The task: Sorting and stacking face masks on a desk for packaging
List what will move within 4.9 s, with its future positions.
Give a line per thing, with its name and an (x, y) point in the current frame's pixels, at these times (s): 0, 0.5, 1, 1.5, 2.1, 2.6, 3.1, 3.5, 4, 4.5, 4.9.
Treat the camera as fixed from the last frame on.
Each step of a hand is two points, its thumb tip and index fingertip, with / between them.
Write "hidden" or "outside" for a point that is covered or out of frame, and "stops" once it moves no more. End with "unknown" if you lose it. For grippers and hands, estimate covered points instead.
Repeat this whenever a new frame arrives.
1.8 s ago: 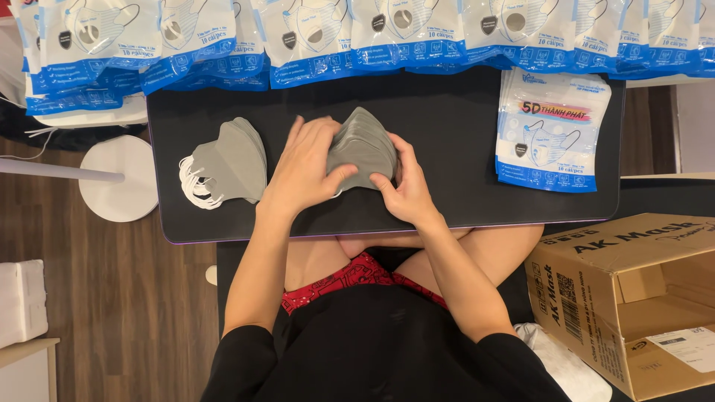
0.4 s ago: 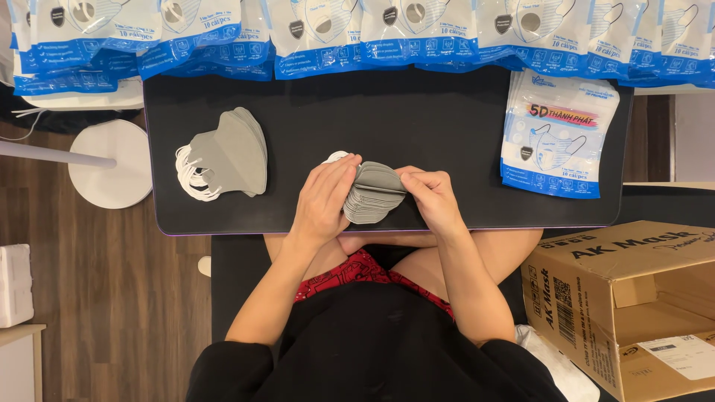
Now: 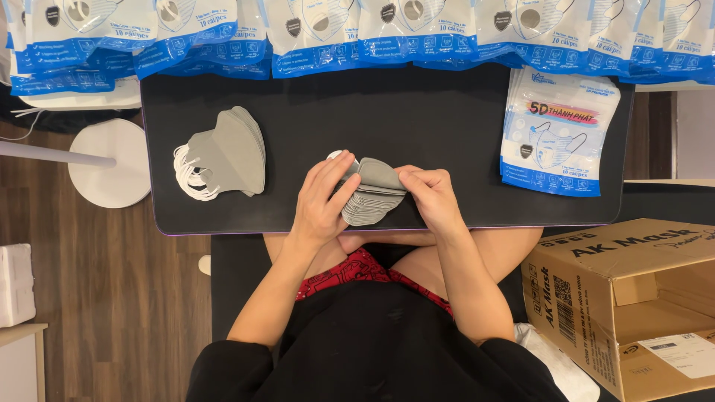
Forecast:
thick stack of grey masks: (370, 191) (371, 192) (373, 195) (366, 206) (163, 173) (226, 152) stops
small bunch of grey masks: hidden hidden (376, 164) (385, 152) (418, 160) (394, 194) (237, 187) (211, 151) (222, 153) hidden hidden
grey face mask: hidden hidden hidden hidden hidden hidden hidden hidden (203, 155) (249, 165) (401, 166)
left hand: (360, 191)/(363, 173) (356, 186)/(362, 167) (362, 199)/(365, 187) (358, 209)/(351, 197) (186, 164)/(190, 133) (244, 160)/(210, 105) (232, 166)/(234, 172) (200, 137)/(187, 125) (180, 131)/(176, 133) (213, 138)/(216, 124) (396, 138)/(395, 133)
right hand: (399, 174)/(387, 189) (401, 181)/(387, 185) (403, 168)/(395, 185) (432, 148)/(421, 156) (465, 157)/(455, 168) (403, 177)/(403, 179) (341, 205)/(343, 188) (400, 164)/(402, 154) (398, 161)/(397, 150) (433, 148)/(393, 145) (429, 144)/(393, 140)

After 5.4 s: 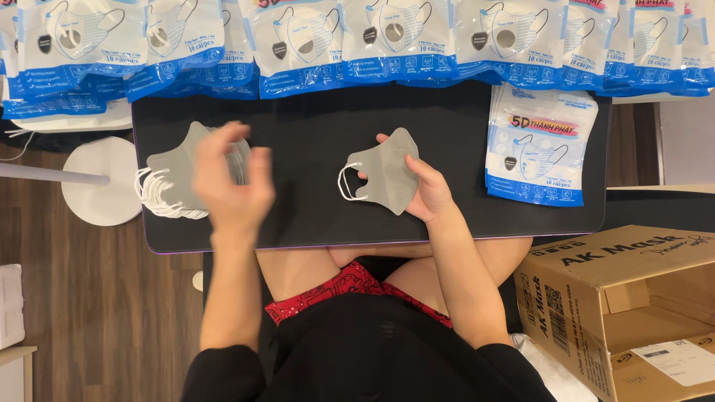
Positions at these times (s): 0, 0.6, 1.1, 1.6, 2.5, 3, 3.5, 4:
grey face mask: (385, 172) (386, 171) (387, 168) (380, 166) (390, 158) hidden hidden hidden
grey face mask: (179, 168) (206, 162) (205, 159) (203, 162) (336, 198) (388, 159) (383, 157) (377, 147)
left hand: (260, 146)/(244, 128) (198, 146)/(192, 129) (200, 147)/(190, 134) (189, 149)/(189, 150) (337, 161)/(333, 139) (386, 128)/(383, 125) (384, 127)/(380, 122) (228, 146)/(215, 133)
right hand: (405, 156)/(375, 137) (409, 153)/(376, 140) (407, 150)/(375, 139) (395, 153)/(369, 137) (419, 130)/(374, 128) (400, 151)/(383, 143) (390, 155)/(380, 145) (383, 141)/(374, 123)

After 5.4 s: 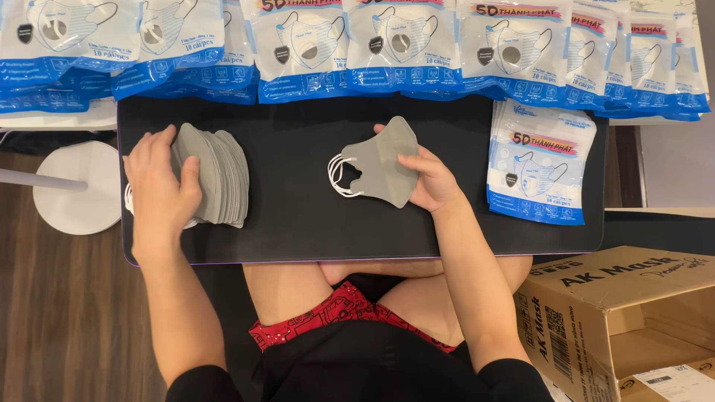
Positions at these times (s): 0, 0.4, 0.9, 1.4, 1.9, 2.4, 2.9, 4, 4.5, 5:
grey face mask: (198, 171) (199, 172) (197, 176) (217, 200) (385, 170) (394, 164) (386, 162) stops
left hand: (190, 161)/(174, 131) (191, 161)/(178, 144) (181, 156)/(167, 146) (181, 175)/(163, 172) (383, 143)/(379, 132) (394, 134)/(389, 130) (328, 147)/(323, 128) (191, 162)/(179, 136) (191, 161)/(181, 150) (191, 160)/(179, 145)
right hand: (397, 156)/(377, 130) (396, 162)/(377, 130) (396, 155)/(376, 132) (395, 155)/(377, 133) (406, 138)/(382, 132) (397, 156)/(383, 144) (392, 154)/(383, 136) (393, 155)/(380, 129) (392, 158)/(379, 138) (394, 157)/(380, 129)

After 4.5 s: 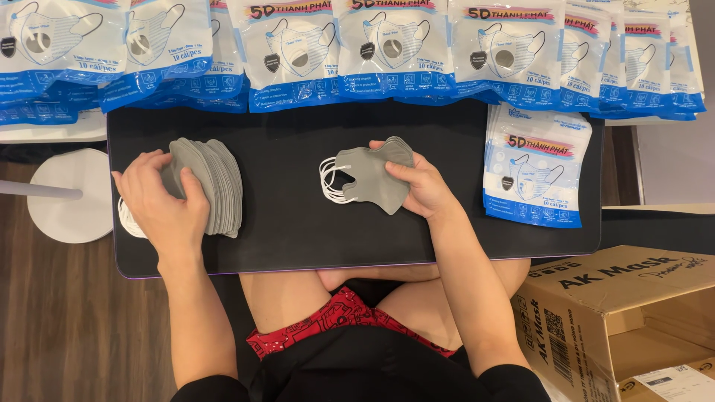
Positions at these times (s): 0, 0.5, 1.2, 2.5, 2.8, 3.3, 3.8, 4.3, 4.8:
grey face mask: (188, 179) (189, 179) (318, 210) (393, 171) (390, 171) (387, 171) (379, 171) (377, 176) (378, 177)
grey face mask: hidden hidden (183, 189) (183, 189) (183, 189) (183, 189) (183, 189) (193, 177) (193, 178)
left hand: (182, 173)/(171, 162) (181, 172)/(169, 157) (296, 197)/(282, 159) (391, 163)/(381, 138) (386, 221)/(393, 154) (382, 221)/(383, 153) (170, 165)/(168, 141) (183, 161)/(172, 143) (185, 163)/(170, 150)

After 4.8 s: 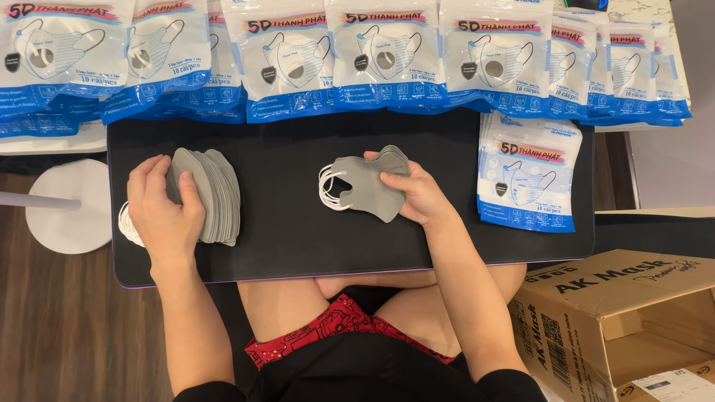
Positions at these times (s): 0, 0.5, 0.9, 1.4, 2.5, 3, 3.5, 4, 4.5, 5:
grey face mask: (190, 186) (188, 189) (191, 198) (319, 214) (382, 180) (375, 178) (375, 180) (375, 178) (376, 180) (381, 177)
grey face mask: hidden hidden hidden (183, 197) (183, 197) (183, 197) (198, 188) (195, 186) (194, 206) (334, 207)
left hand: (183, 172)/(168, 159) (180, 176)/(166, 161) (161, 179)/(156, 181) (307, 188)/(299, 174) (375, 162)/(364, 146) (171, 170)/(170, 153) (187, 176)/(181, 157) (186, 175)/(171, 159) (163, 191)/(159, 192) (307, 189)/(288, 163)

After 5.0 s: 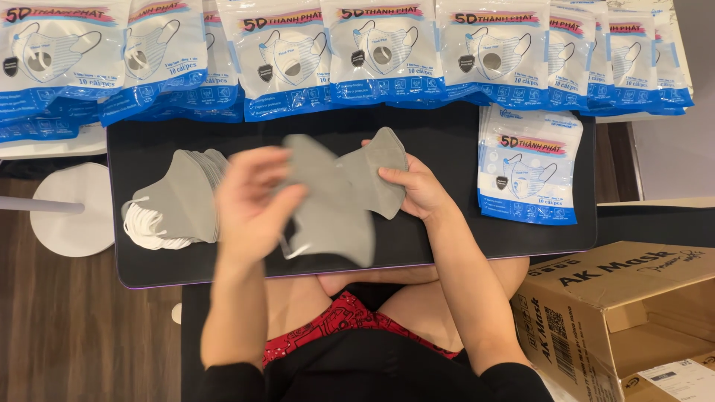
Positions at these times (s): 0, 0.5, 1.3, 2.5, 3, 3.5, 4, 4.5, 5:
grey face mask: (327, 203) (384, 175) (381, 177) (370, 176) (371, 177) (371, 177) (386, 170) hidden hidden
grey face mask: (177, 198) (177, 198) (177, 198) (191, 184) (187, 186) (192, 213) (338, 195) (383, 179) (383, 177)
left hand: (302, 186)/(282, 160) (364, 157)/(366, 148) (365, 161)/(366, 144) (195, 174)/(168, 154) (191, 174)/(168, 161) (166, 196)/(155, 206) (319, 176)/(304, 150) (371, 158)/(371, 146) (372, 157)/(370, 145)
right hand: (378, 169)/(367, 150) (404, 137)/(371, 141) (379, 172)/(372, 154) (375, 170)/(367, 153) (379, 172)/(366, 146) (379, 173)/(366, 147) (379, 171)/(371, 155) (394, 161)/(378, 157) (382, 175)/(372, 155)

